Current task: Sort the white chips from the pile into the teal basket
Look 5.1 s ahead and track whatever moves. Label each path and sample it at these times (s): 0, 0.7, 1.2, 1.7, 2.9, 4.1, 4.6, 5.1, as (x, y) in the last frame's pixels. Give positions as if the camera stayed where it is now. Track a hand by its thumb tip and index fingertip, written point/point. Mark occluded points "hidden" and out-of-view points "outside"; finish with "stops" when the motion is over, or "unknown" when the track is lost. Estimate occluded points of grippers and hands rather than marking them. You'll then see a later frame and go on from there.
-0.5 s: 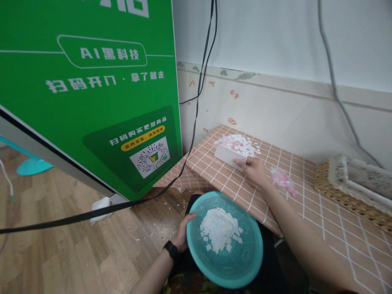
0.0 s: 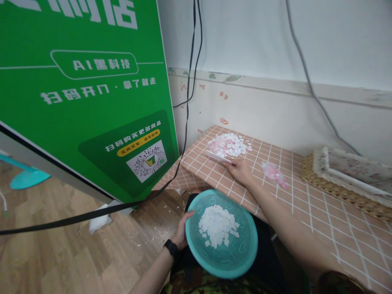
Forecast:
teal plastic basket: (221, 234) (218, 234) (222, 235) (225, 240) (241, 247) (232, 234) stops
white plastic card: (219, 158) (198, 167) (227, 173) (259, 175) (252, 154) (250, 154) (248, 157) (245, 156)
left hand: (193, 212)/(197, 216) (195, 213)/(199, 215) (197, 214)/(201, 217) (199, 216)/(203, 218) (210, 217)/(218, 221) (204, 211)/(209, 214) stops
right hand: (225, 162)/(228, 170) (207, 179)/(203, 173) (233, 189)/(230, 178) (268, 190)/(264, 182) (260, 157)/(261, 165) (258, 158)/(258, 165) (257, 159)/(258, 165) (255, 158)/(256, 164)

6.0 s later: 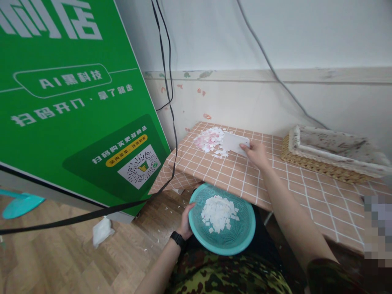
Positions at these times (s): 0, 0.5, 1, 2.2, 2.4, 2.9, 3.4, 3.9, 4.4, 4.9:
white plastic card: (235, 144) (240, 145) (241, 144) (237, 147) (236, 146) (235, 146) (234, 148) (228, 151) (232, 154) (235, 151)
right hand: (241, 145)/(242, 149) (244, 146)/(245, 148) (243, 146)/(244, 148) (241, 148)/(241, 149) (241, 148)/(242, 150) (240, 147)/(240, 148) (239, 148)/(239, 149) (234, 152)/(234, 152) (238, 155)/(238, 155) (241, 151)/(242, 152)

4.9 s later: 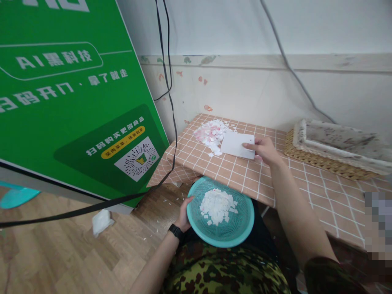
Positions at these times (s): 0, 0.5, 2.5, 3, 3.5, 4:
white plastic card: (238, 145) (231, 145) outside (233, 154) stops
right hand: (244, 145)/(244, 146) (238, 147)/(238, 149) outside (242, 157)/(244, 163) (242, 154)/(241, 156) (242, 155)/(241, 157)

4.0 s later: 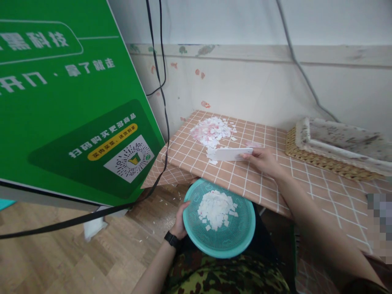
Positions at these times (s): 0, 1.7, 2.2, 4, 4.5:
teal plastic basket: (219, 217) (220, 217) (221, 217) (208, 215) (206, 215)
white plastic card: (233, 154) (234, 156) (232, 158) (237, 160) (241, 160)
left hand: (190, 202)/(195, 204) (192, 202)/(197, 204) (191, 202)/(198, 203) (179, 196)/(183, 198) (175, 194)/(180, 195)

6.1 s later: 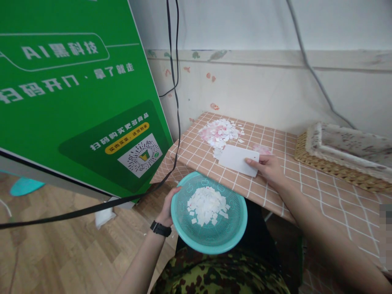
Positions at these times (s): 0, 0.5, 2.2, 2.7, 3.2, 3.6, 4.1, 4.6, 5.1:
teal plastic basket: (209, 212) (218, 216) (225, 219) stops
white plastic card: (239, 160) (235, 164) (232, 151) (241, 150) (234, 153) (230, 151) (240, 153) stops
left hand: (182, 189)/(186, 191) (189, 194)/(194, 197) (196, 201)/(202, 203) stops
right hand: (248, 162)/(246, 163) (243, 171)/(242, 174) (241, 155)/(250, 165) (250, 149)/(255, 157) (243, 153)/(243, 158) (240, 152)/(238, 154) (251, 152)/(249, 155) stops

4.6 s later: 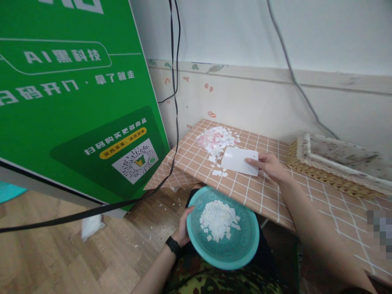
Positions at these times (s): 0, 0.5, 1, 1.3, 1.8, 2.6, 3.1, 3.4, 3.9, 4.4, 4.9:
white plastic card: (239, 161) (239, 160) (245, 159) (246, 160) (244, 161) (240, 162) (243, 162) (227, 162) (240, 166) (240, 163) (239, 161)
right hand: (250, 162)/(249, 164) (249, 162)/(247, 164) (254, 159)/(253, 163) (254, 160)/(254, 163) (253, 161)/(254, 166) (250, 164)/(250, 167) (251, 164)/(251, 166) (236, 165)/(235, 169) (250, 167)/(248, 168) (250, 165)/(248, 166) (248, 163)/(250, 160)

